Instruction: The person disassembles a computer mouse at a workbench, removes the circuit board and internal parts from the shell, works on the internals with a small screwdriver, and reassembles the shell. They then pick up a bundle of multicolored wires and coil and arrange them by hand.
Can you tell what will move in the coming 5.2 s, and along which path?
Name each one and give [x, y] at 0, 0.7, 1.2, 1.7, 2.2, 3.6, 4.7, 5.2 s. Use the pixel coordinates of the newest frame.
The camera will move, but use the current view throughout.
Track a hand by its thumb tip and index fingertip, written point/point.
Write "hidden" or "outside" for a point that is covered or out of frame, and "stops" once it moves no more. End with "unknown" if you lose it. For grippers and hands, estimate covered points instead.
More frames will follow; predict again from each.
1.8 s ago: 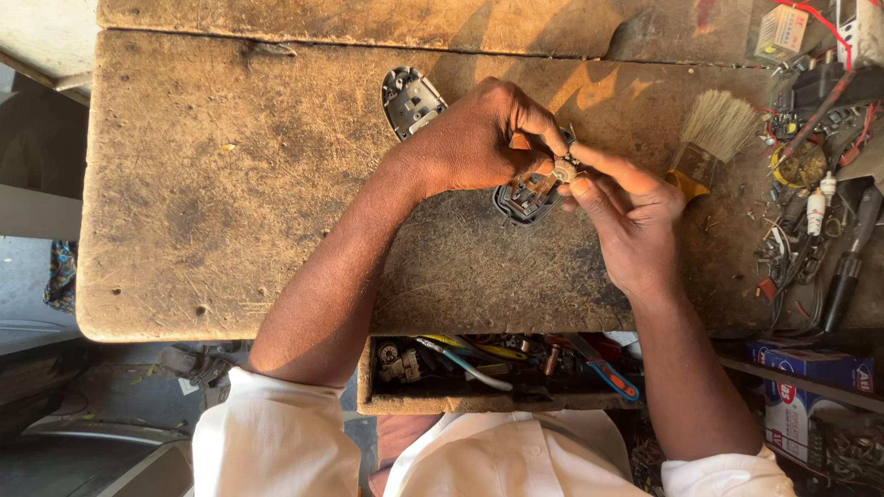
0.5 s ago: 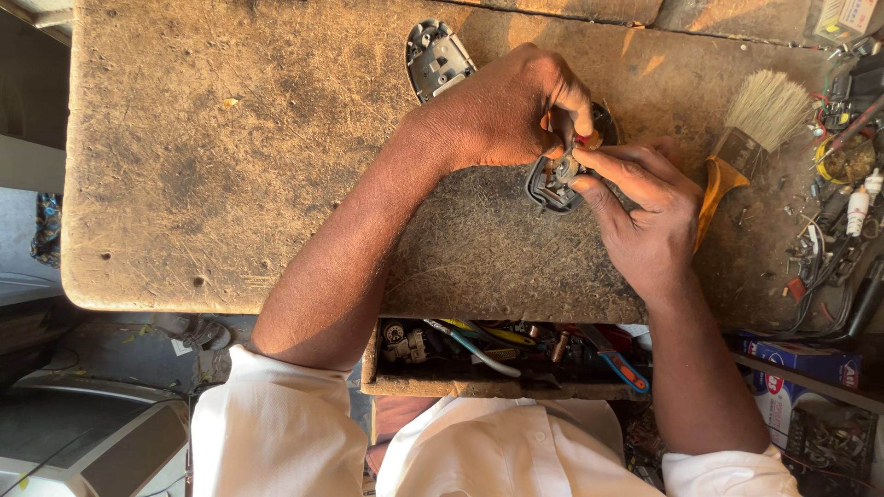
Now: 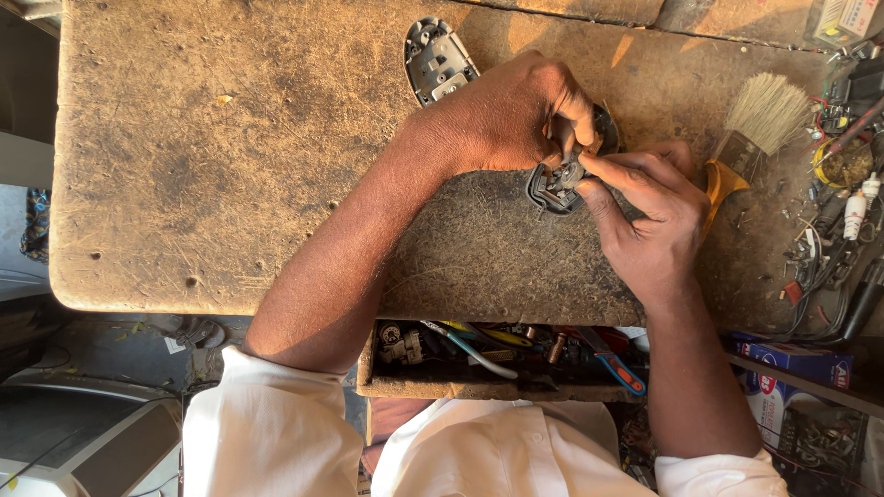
left hand: [564, 155]/[586, 142] [562, 147]/[591, 137] [561, 155]/[598, 123] [561, 156]/[599, 87] [562, 164]/[603, 112] [580, 188]/[577, 161] [559, 178]/[570, 165] [560, 175]/[568, 171]
right hand: [577, 184]/[587, 153] [567, 192]/[575, 165] [563, 200]/[572, 165] [584, 193]/[581, 165] [579, 187]/[592, 168] [589, 178]/[596, 164] [587, 181]/[588, 162] [584, 180]/[587, 161]

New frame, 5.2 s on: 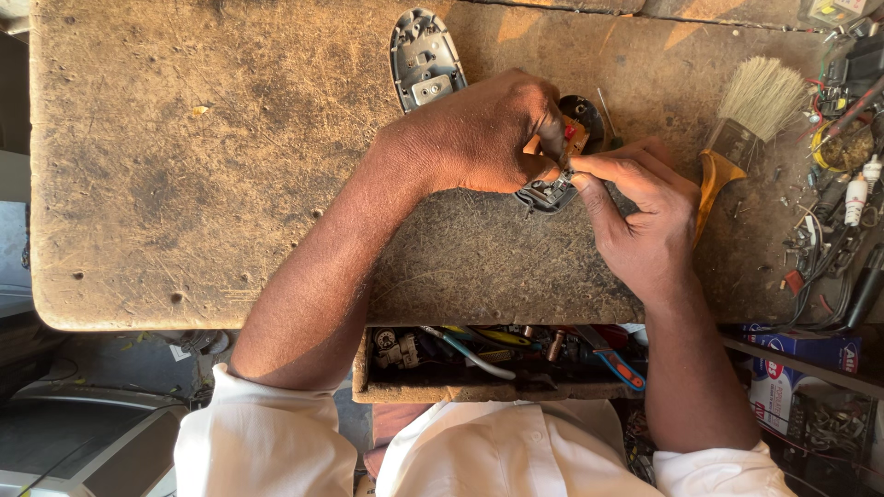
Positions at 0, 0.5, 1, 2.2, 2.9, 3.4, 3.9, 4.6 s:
left hand: [550, 172]/[557, 167] [553, 179]/[555, 166] [554, 179]/[554, 166] [554, 201]/[555, 170] [559, 200]/[560, 175] [559, 186]/[556, 174] [560, 186]/[562, 171] [555, 182]/[557, 168]
right hand: [574, 175]/[576, 157] [574, 179]/[577, 162] [573, 181]/[575, 163] [583, 180]/[574, 165] [568, 194]/[574, 174] stops

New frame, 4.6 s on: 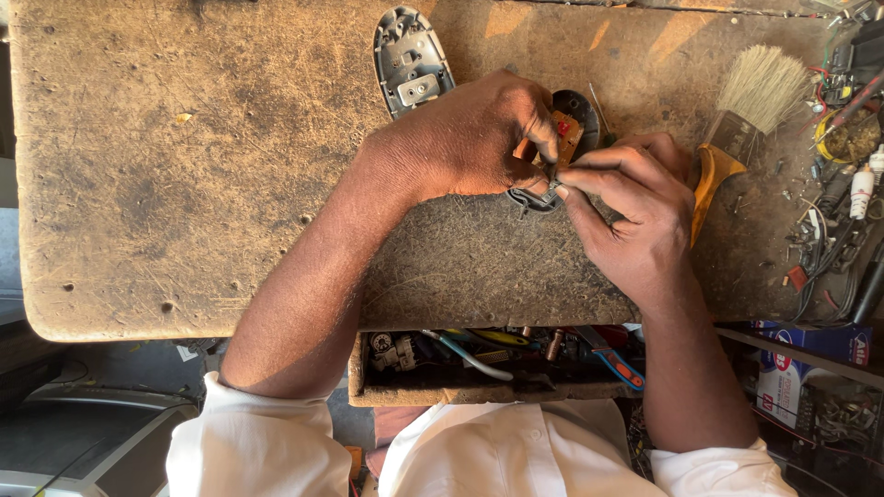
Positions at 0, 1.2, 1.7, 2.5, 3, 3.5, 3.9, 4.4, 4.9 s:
black mouse base with orange circuit board: [558, 150] [553, 150] [553, 149] [566, 130] [588, 114] [600, 118] stops
small gray scroll wheel: [554, 182] [544, 178] [543, 181] [552, 170] [578, 163] [586, 167] [586, 168] [594, 169] [595, 170]
left hand: [548, 181]/[550, 167] [527, 155]/[532, 132] [540, 146]/[551, 103] [544, 135]/[561, 34] [573, 133]/[588, 30] [590, 136]/[611, 25] [592, 138]/[619, 25] [595, 139]/[630, 18] [597, 143]/[622, 27]
right hand: [563, 188]/[566, 173] [567, 187]/[560, 164] [554, 198]/[591, 129] [542, 204]/[581, 127] [590, 171]/[670, 97] [595, 175]/[621, 111] [593, 182]/[620, 115] [600, 179]/[622, 116] [602, 183]/[625, 120]

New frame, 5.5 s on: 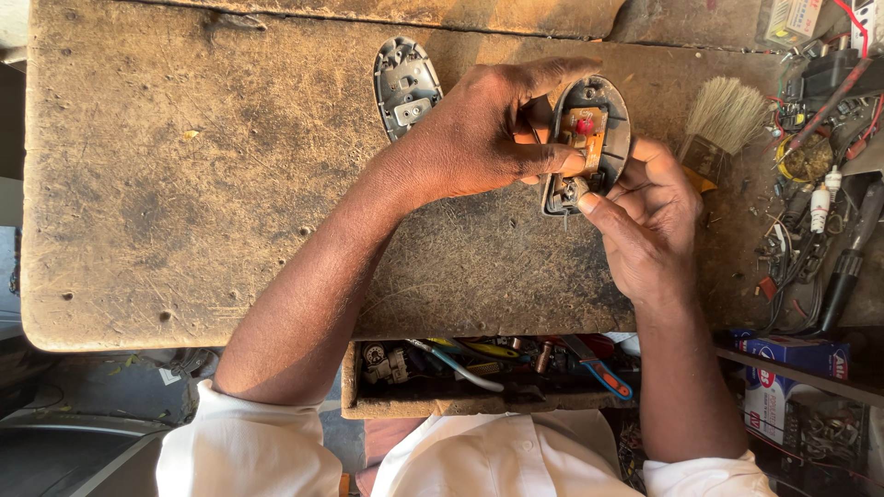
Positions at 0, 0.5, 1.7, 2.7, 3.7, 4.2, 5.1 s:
small gray scroll wheel: [579, 188] [579, 189] [571, 181] [575, 188] [563, 187] stops
left hand: [582, 166]/[598, 64] [587, 166]/[613, 53] [576, 144]/[601, 76] [583, 142]/[609, 74] [569, 169]/[597, 81] [560, 165]/[595, 82] [565, 170]/[623, 74]
right hand: [587, 199]/[604, 142] [584, 197]/[609, 136] [602, 184]/[628, 135] [606, 193]/[634, 141] [595, 194]/[633, 146] [582, 206]/[630, 147] [589, 205]/[639, 148]

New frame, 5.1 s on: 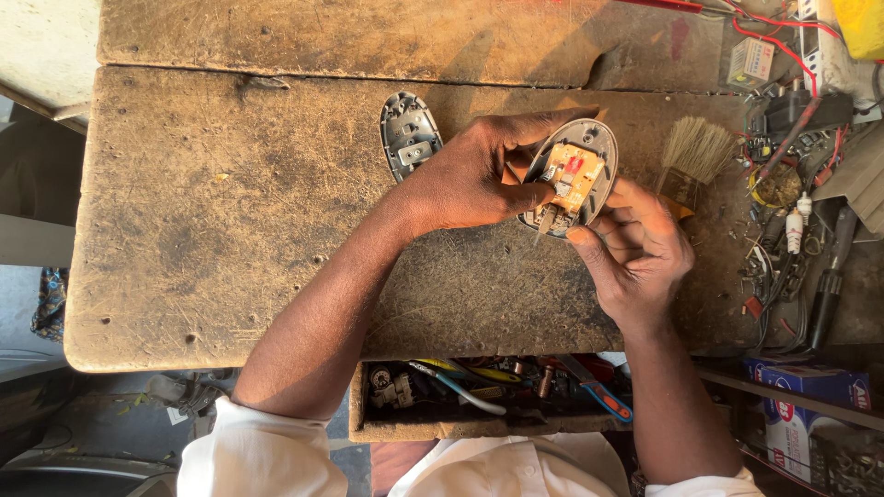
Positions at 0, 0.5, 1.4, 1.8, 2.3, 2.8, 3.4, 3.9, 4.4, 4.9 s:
black mouse base with orange circuit board: [570, 177] [568, 177] [565, 168] [547, 156] [377, 13] [388, 19] [421, 41] [435, 45] [438, 48] [458, 62]
mouse top cover with gray interior: [412, 137] [412, 137] [412, 137] [412, 137] [412, 137] [457, 150] [513, 163] [473, 206] [489, 174] [554, 83]
small gray scroll wheel: [547, 220] [544, 219] [551, 208] [532, 194] [396, 42] [405, 39] [429, 69] [440, 63] [443, 64] [468, 104]
left hand: [552, 200]/[594, 117] [555, 197]/[589, 114] [552, 115]/[573, 129] [536, 84]/[570, 126] outside [318, 1]/outside outside/[427, 12] [384, 17]/[422, 33] [394, 6]/[432, 20] outside
right hand: [576, 231]/[616, 180] [575, 229]/[611, 179] [580, 212]/[606, 164] [579, 201]/[612, 156] [424, 209]/[459, 125] [475, 195]/[492, 128] [533, 208]/[571, 161] [506, 239]/[514, 201] [485, 197]/[501, 143] [576, 102]/[576, 64]

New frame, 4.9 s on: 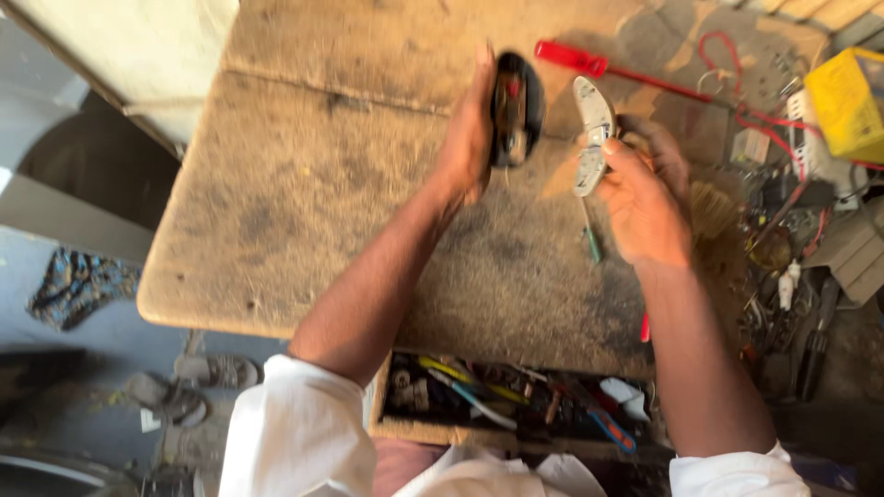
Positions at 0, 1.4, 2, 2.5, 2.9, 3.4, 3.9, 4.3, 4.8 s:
black mouse base with orange circuit board: [514, 110] [554, 156] [567, 145] [570, 146] [572, 147] [576, 149] [574, 152] stops
mouse top cover with gray interior: [595, 135] [569, 152] [579, 140] [580, 140] [581, 141] stops
left hand: [476, 53]/[506, 61] [562, 115]/[570, 126] [570, 123]/[584, 122] unknown
right hand: [614, 152]/[615, 124] [576, 177]/[597, 135] [579, 183]/[597, 144] unknown

